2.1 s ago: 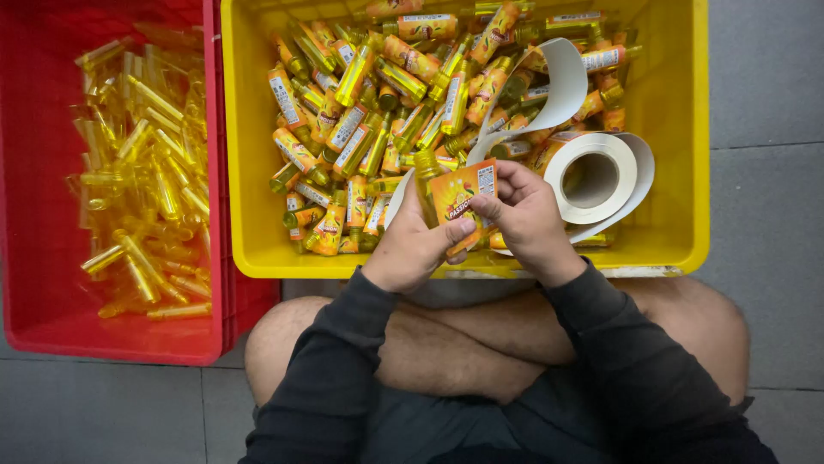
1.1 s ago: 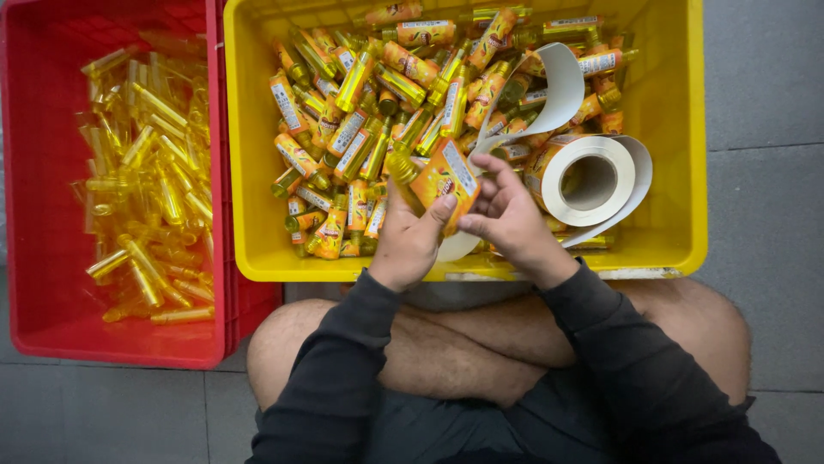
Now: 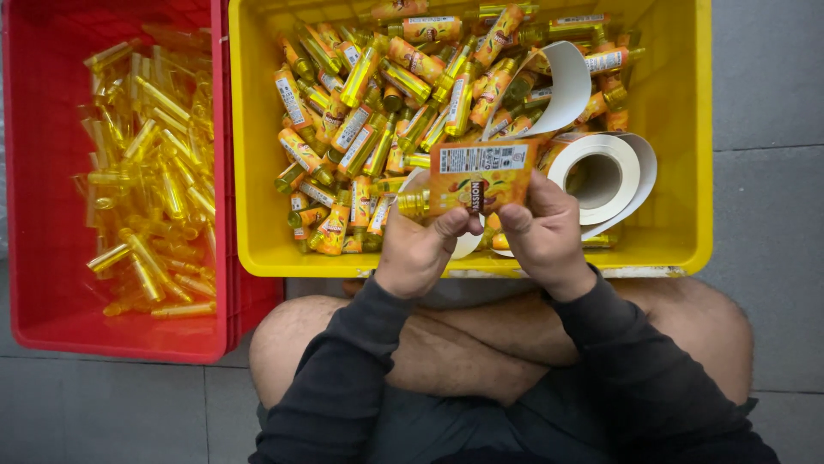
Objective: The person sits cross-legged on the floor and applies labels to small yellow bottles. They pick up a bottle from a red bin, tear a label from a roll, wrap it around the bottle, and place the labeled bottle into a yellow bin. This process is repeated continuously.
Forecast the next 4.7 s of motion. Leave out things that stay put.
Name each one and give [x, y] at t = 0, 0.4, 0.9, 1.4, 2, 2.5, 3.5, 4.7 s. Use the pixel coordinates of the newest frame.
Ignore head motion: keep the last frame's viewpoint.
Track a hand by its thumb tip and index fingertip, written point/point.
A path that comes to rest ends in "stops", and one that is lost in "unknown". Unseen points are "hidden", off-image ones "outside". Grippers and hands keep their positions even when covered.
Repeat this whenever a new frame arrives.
small yellow bottle: [453, 202] [456, 197] [458, 196] [461, 197] [458, 198] [457, 194] [464, 194] [467, 189]
left hand: [468, 210]/[460, 174] [463, 203]/[452, 174] [458, 202]/[449, 171] [470, 209]/[444, 175] [461, 211]/[442, 176] [466, 203]/[445, 174] [469, 205]/[454, 174] [456, 205]/[442, 172]
right hand: [505, 209]/[502, 166] [490, 198]/[489, 159] [492, 191]/[495, 150] [487, 199]/[493, 158] [495, 199]/[505, 152] [487, 199]/[498, 154] [491, 199]/[504, 150] [500, 192]/[515, 150]

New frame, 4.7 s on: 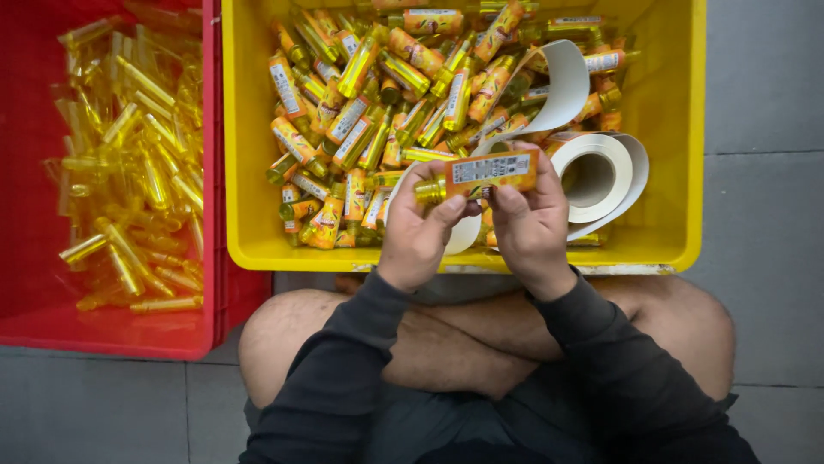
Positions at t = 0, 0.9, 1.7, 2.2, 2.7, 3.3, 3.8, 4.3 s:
orange sticker label: [491, 173] [491, 177] [485, 180] [488, 179] [486, 184] [481, 185] [479, 192] [490, 190]
left hand: [461, 198]/[446, 166] [475, 201]/[450, 174] [459, 189]/[446, 174] [464, 193]/[452, 169] [472, 197]/[446, 176] [457, 192]/[437, 174] [466, 197]/[437, 183] [479, 206]/[445, 183]
right hand: [505, 187]/[520, 145] [494, 194]/[528, 141] [523, 185]/[509, 145] [526, 187]/[515, 145] [507, 190]/[512, 145] [511, 195]/[508, 155] [507, 201]/[506, 159] [495, 199]/[508, 157]

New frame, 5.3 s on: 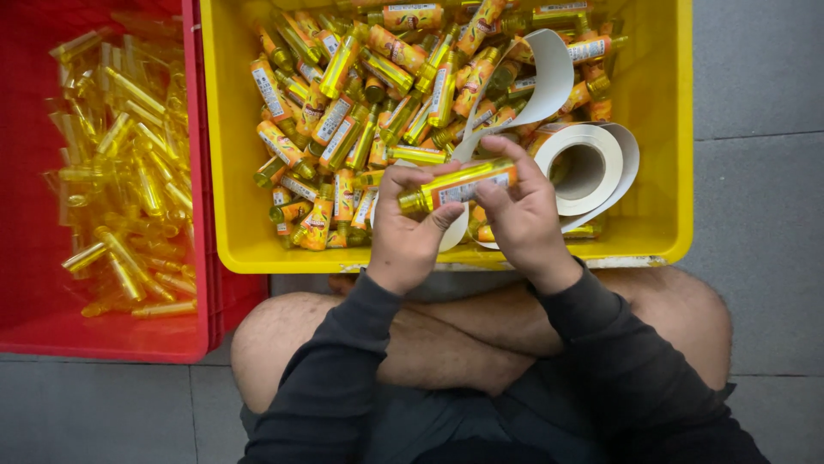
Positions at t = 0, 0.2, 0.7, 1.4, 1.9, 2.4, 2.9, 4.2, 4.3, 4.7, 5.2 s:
small yellow bottle: [458, 187] [458, 191] [459, 192] [437, 180] [437, 180] [431, 180] [432, 177] [426, 178] [433, 155] [450, 74] [450, 74]
orange sticker label: [472, 189] [472, 193] [473, 194] [449, 187] [450, 189] [440, 188] [444, 187] [432, 187] [440, 163] [454, 68] [454, 68]
label roll with white backing strip: [577, 169] [577, 169] [577, 169] [577, 169] [577, 169] [577, 169] [577, 169] [577, 169] [577, 169] [564, 188] [561, 208]
left hand: [465, 205]/[433, 182] [464, 211]/[430, 185] [467, 210]/[434, 186] [467, 206]/[394, 149] [443, 193]/[418, 163] [448, 196]/[405, 158] [404, 175]/[406, 155] [355, 155]/[384, 145] [372, 154]/[365, 140] [441, 223]/[435, 184] [284, 206]/[284, 138]
right hand: [484, 188]/[487, 142] [525, 164]/[489, 148] [526, 160]/[489, 156] [496, 182]/[479, 152] [495, 186]/[481, 153] [484, 190]/[475, 156] [484, 189]/[475, 154] [461, 209]/[461, 176] [458, 185]/[470, 157] [519, 160]/[535, 130] [468, 186]/[511, 123]

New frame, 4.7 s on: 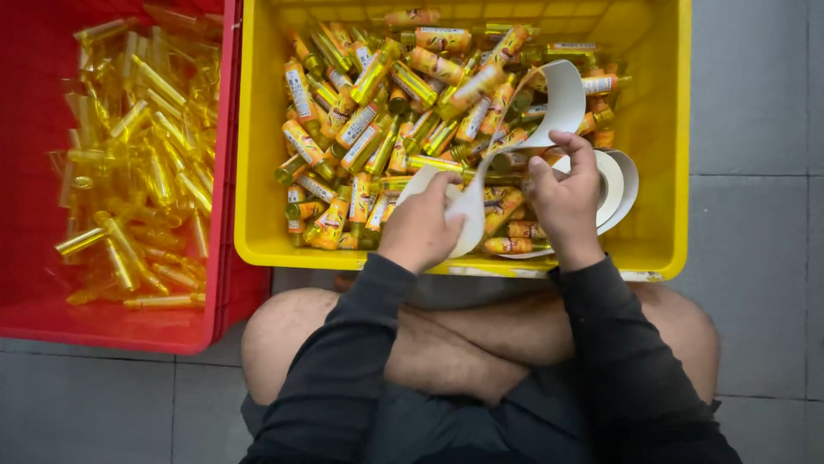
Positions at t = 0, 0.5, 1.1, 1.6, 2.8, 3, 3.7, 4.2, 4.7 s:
orange sticker label: hidden [455, 64] [528, 171] [522, 212] [382, 251] [393, 248] [395, 268] [427, 226] [413, 236]
left hand: [461, 220]/[456, 182] [317, 189]/[323, 122] [473, 322]/[480, 255] [398, 255]/[416, 236] [337, 281]/[347, 258] [341, 283]/[341, 255] [381, 295]/[371, 279] [426, 269]/[421, 256] [416, 270]/[427, 262]
right hand: [538, 164]/[556, 137] [488, 186]/[533, 128] [504, 238]/[546, 172] [518, 280]/[544, 220] [402, 283]/[398, 275] [410, 280]/[406, 275] [428, 295]/[418, 285] [441, 270]/[452, 225] [426, 257]/[423, 248]

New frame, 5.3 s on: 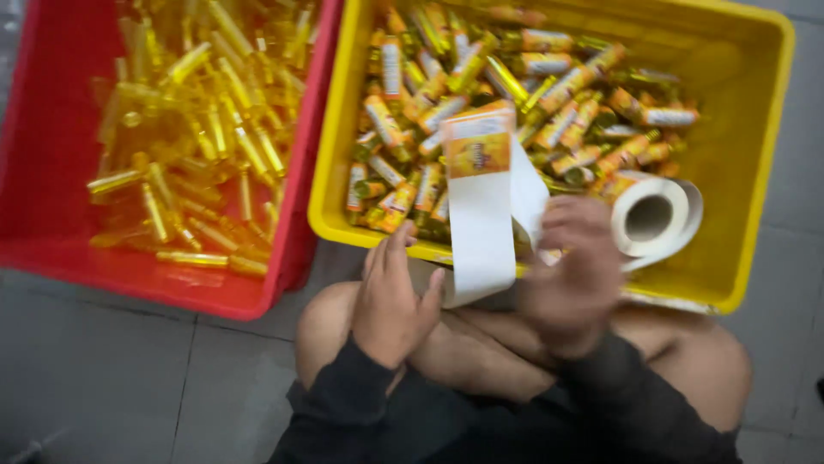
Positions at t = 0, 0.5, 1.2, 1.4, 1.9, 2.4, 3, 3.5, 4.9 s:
orange sticker label: [550, 255] [221, 264] [215, 191] [264, 217] [585, 190] [674, 166] [639, 160] [615, 182] [604, 188]
small yellow bottle: hidden hidden [227, 193] [201, 207] [429, 141] [600, 153] [576, 155] [570, 163] [568, 173]
left hand: [438, 274]/[408, 223] [221, 277]/[212, 257] [238, 221]/[223, 212] [219, 225]/[189, 211] [443, 194]/[435, 140] [590, 174]/[589, 136] [575, 165]/[565, 132] [564, 169]/[564, 144] [555, 166]/[563, 146]
right hand: [523, 242]/[543, 240] [238, 262]/[225, 214] [234, 186]/[235, 194] [273, 218]/[275, 216] [600, 215]/[603, 182] [686, 174]/[692, 164] [645, 169]/[652, 159] [615, 190]/[627, 170] [609, 185]/[613, 172]

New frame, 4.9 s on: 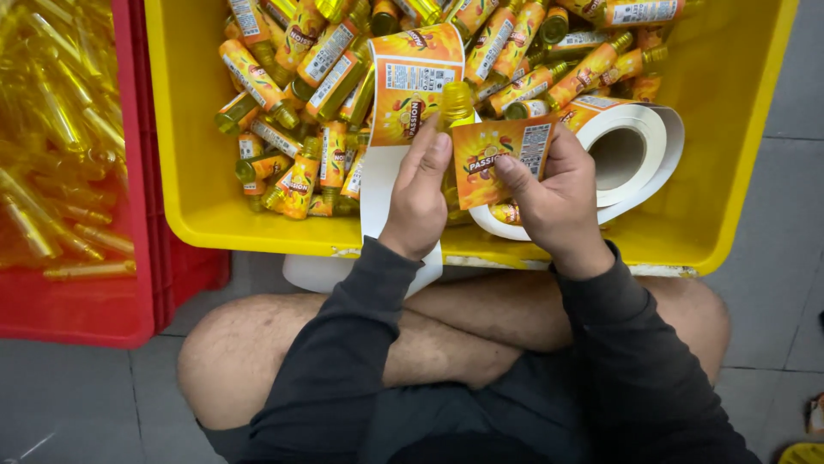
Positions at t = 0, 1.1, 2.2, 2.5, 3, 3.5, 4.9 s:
orange sticker label: [502, 161] [496, 157] [481, 165] [481, 162] [478, 145] [475, 136] [494, 125]
small yellow bottle: [457, 144] [463, 144] [447, 149] [448, 152] [445, 156] [442, 147] [461, 151]
left hand: [433, 140]/[452, 105] [487, 180]/[475, 107] [458, 164]/[460, 126] [461, 163]/[465, 129] [454, 161]/[458, 118] [475, 167]/[464, 117] [467, 165]/[455, 122]
right hand: [504, 159]/[511, 138] [531, 142]/[513, 148] [513, 138]/[508, 162] [514, 145]/[508, 147] [471, 199]/[504, 104] [478, 189]/[522, 99] [509, 157]/[525, 97]

